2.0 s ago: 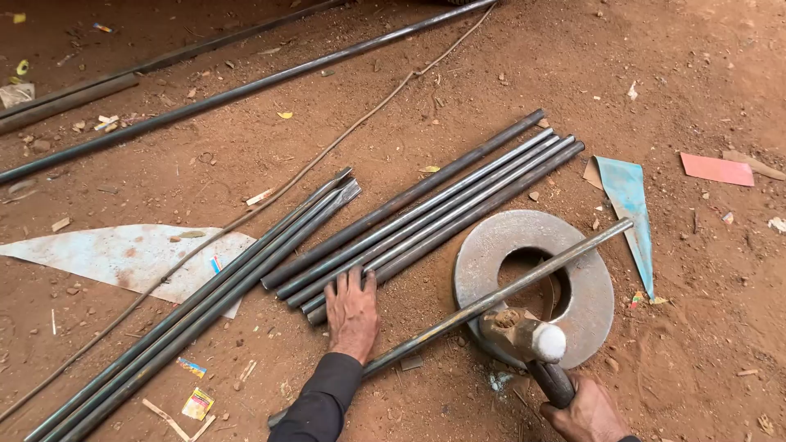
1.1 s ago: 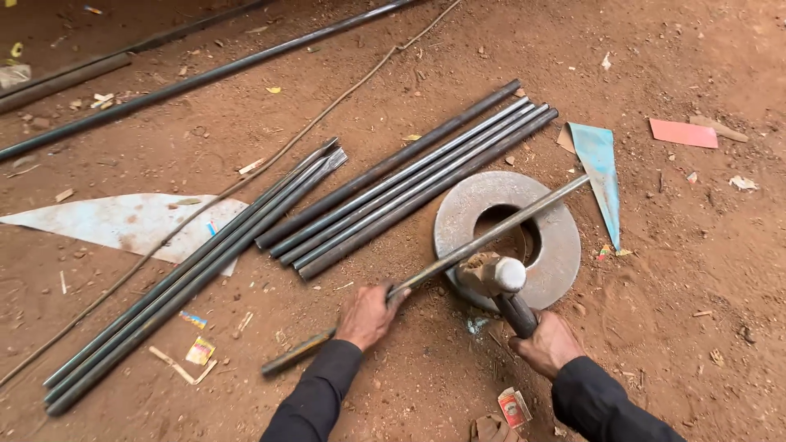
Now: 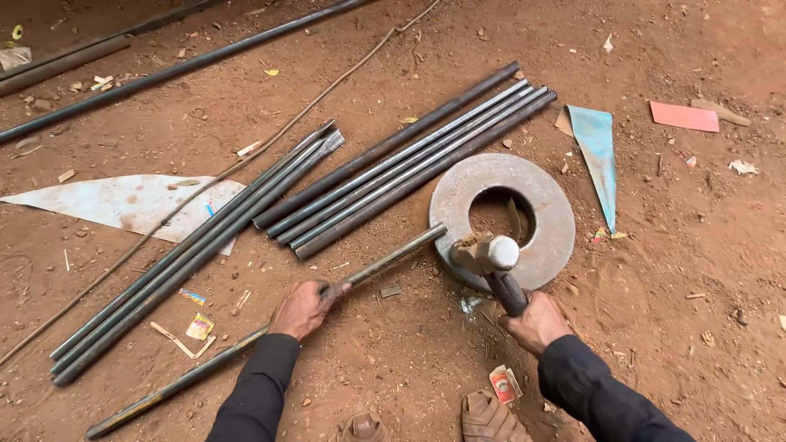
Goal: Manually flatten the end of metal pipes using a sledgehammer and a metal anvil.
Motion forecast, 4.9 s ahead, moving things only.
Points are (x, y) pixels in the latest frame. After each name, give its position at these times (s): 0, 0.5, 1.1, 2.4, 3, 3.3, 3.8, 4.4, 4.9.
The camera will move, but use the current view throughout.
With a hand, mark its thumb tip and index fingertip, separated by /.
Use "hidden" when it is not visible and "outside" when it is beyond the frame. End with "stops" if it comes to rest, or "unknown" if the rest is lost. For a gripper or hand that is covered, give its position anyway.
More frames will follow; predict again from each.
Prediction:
steel pipe with yellowish rust marks: (273, 328) (258, 313) (265, 315) (268, 303) (267, 307) (268, 306) (271, 312) stops
short-handled sledgehammer: (496, 273) (497, 268) (499, 268) (474, 224) (478, 229) (494, 208) (496, 227) (631, 64) (479, 215)
left hand: (341, 289)/(333, 300) (348, 276)/(321, 286) (357, 277)/(325, 294) (332, 268)/(325, 280) (347, 270)/(327, 278) (333, 276)/(326, 277) (354, 280)/(328, 292) (356, 276)/(328, 293) (332, 281)/(328, 279)
right hand: (504, 320)/(514, 301) (506, 318)/(514, 304) (504, 316)/(514, 304) (485, 288)/(495, 262) (492, 279)/(502, 266) (501, 271)/(506, 255) (501, 266)/(509, 259) (577, 167)/(584, 150) (488, 271)/(496, 260)

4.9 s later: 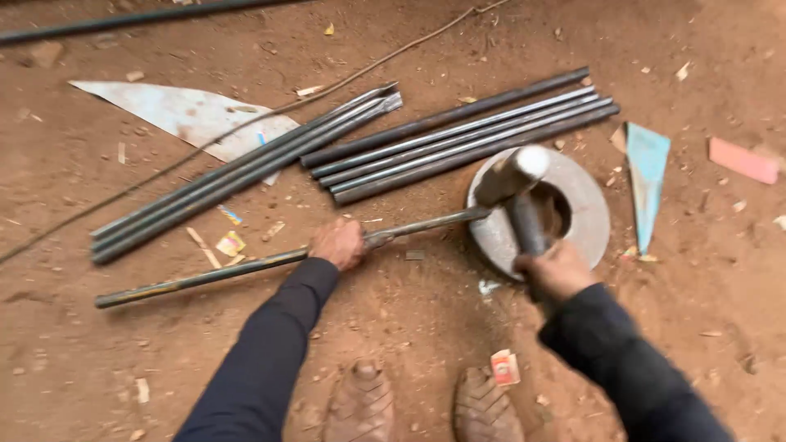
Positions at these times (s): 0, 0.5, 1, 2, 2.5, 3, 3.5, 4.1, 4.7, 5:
short-handled sledgehammer: (521, 206) (646, 148) (557, 162) (733, 89) (506, 207) (659, 162) (529, 178) (497, 226) (664, 164) (498, 214)
left hand: (359, 240)/(355, 237) (382, 243)/(353, 254) (378, 242)/(356, 248) (356, 239)/(348, 240) (353, 236)/(349, 237) (368, 245)/(347, 253) (355, 239)/(350, 245) (354, 244)/(348, 246) (385, 249)/(352, 255) (354, 246)/(349, 241)
right hand: (517, 261)/(525, 253) (567, 205)/(605, 186) (546, 240)/(559, 243) (649, 163)/(649, 168) (504, 273)/(516, 258) (561, 253)/(566, 239) (520, 245)/(529, 248) (519, 283)/(535, 275) (591, 187)/(606, 177) (511, 261)/(545, 241)

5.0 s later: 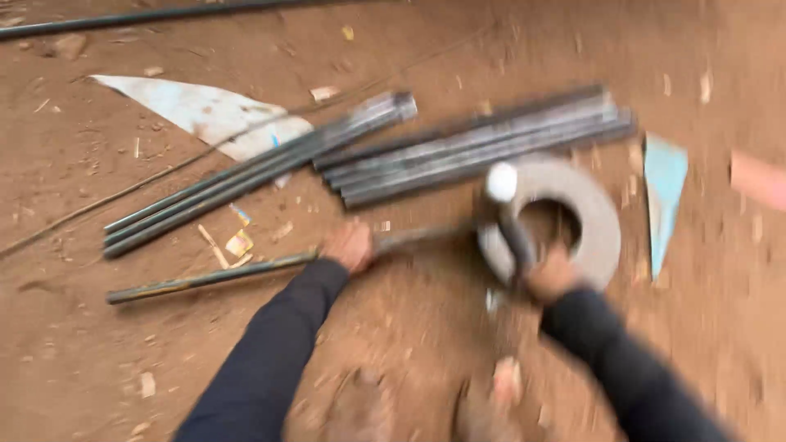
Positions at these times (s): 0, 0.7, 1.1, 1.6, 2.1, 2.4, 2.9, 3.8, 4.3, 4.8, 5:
short-handled sledgehammer: (508, 219) (521, 240) (603, 149) (514, 232) (754, 181) (525, 234) (694, 120) (743, 102) (548, 201) (534, 238) (542, 272)
left hand: (365, 243)/(360, 238) (366, 249)/(363, 246) (366, 243)/(361, 246) (371, 242)/(367, 242) (381, 245)/(358, 251) (365, 239)/(358, 238) (358, 240)/(356, 246) (396, 246)/(358, 254) (382, 244)/(358, 253) (396, 250)/(357, 261) (392, 251)/(363, 258)
right hand: (519, 266)/(554, 248) (522, 291)/(531, 259) (577, 239)/(589, 254) (521, 292)/(535, 294) (727, 158)/(720, 180) (525, 285)/(535, 297) (637, 213)/(634, 222) (657, 191)/(658, 196) (547, 263)/(554, 264) (523, 290)/(530, 293) (533, 321)/(543, 331)

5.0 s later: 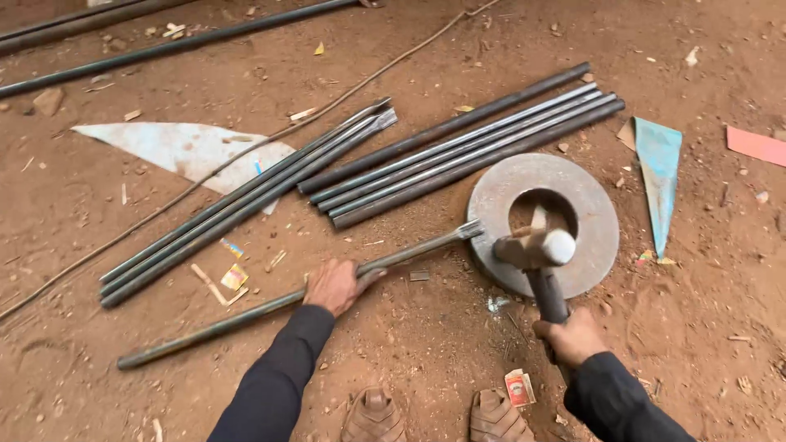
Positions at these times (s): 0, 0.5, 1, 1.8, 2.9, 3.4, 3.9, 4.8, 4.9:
steel pipe with yellowish rust marks: (301, 295) (311, 303) (314, 306) (318, 309) (304, 295) (301, 292) (305, 295) (310, 298) (307, 292)
short-handled sledgehammer: (540, 273) (536, 281) (537, 284) (543, 269) (540, 273) (552, 261) (734, 234) (705, 174) (515, 240)
left hand: (383, 273)/(355, 282) (370, 286)/(354, 272) (384, 284)/(360, 290) (389, 286)/(362, 292) (387, 272)/(362, 280) (386, 269)/(362, 281) (390, 277)/(364, 288) (391, 279)/(364, 286) (367, 273)/(359, 275)
right hand: (537, 325)/(548, 334) (534, 331)/(550, 330) (534, 334)/(548, 329) (555, 325)/(569, 321) (544, 331)/(566, 328) (539, 325)/(548, 302) (590, 237)/(594, 224) (550, 260)/(568, 246) (519, 291)/(536, 273)

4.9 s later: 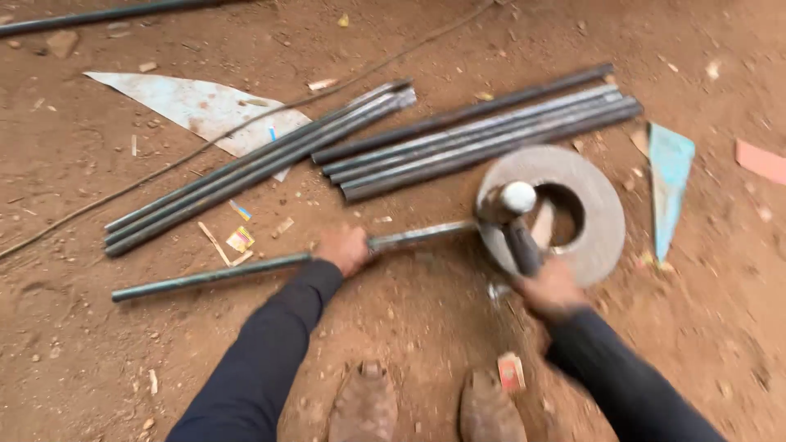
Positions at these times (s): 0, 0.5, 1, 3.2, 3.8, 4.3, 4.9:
short-handled sledgehammer: (517, 228) (673, 107) (514, 230) hidden (567, 186) (537, 223) (748, 93)
left hand: (367, 246)/(357, 248) (388, 239)/(356, 245) (364, 245)/(357, 238) (374, 251)/(358, 253) (388, 250)/(357, 256) (368, 253)/(359, 250) (391, 251)/(355, 261)
right hand: (516, 278)/(533, 263) (625, 192)/(620, 198) (510, 275)/(519, 263) unknown

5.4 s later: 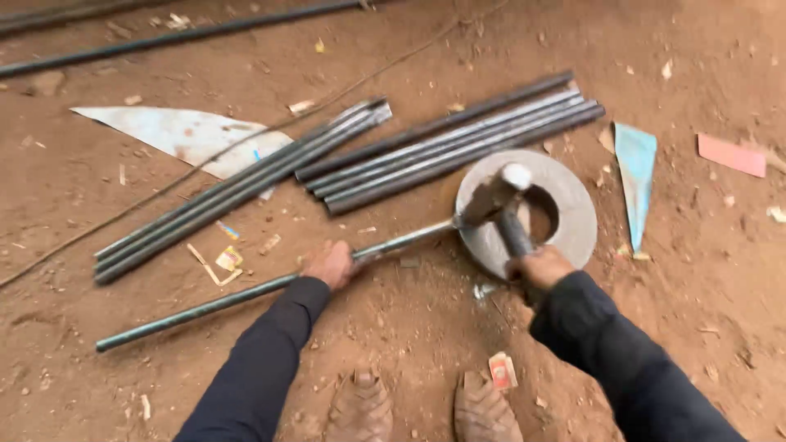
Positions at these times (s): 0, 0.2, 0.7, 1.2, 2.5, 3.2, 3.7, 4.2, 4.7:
steel pipe with yellowish rust marks: (289, 281) (291, 274) (290, 281) (286, 274) (278, 274) (294, 271) stops
short-handled sledgehammer: (504, 215) (568, 155) (500, 239) (629, 79) (510, 194) (518, 202) (503, 214) (510, 239) (514, 243)
left hand: (362, 257)/(347, 259) (361, 253)/(344, 261) (373, 257)/(346, 264) (373, 250)/(341, 263) (361, 255)/(348, 257) (368, 252)/(352, 255) (378, 249)/(349, 264) (354, 253)/(339, 238) (366, 245)/(343, 260)
right hand: (513, 266)/(523, 268) (555, 227)/(561, 239) (504, 284)/(516, 281) (584, 168)/(588, 163) (519, 249)/(527, 261) (512, 261)/(517, 261) (508, 262)/(515, 266) (507, 287)/(519, 282) (508, 287)/(520, 285)

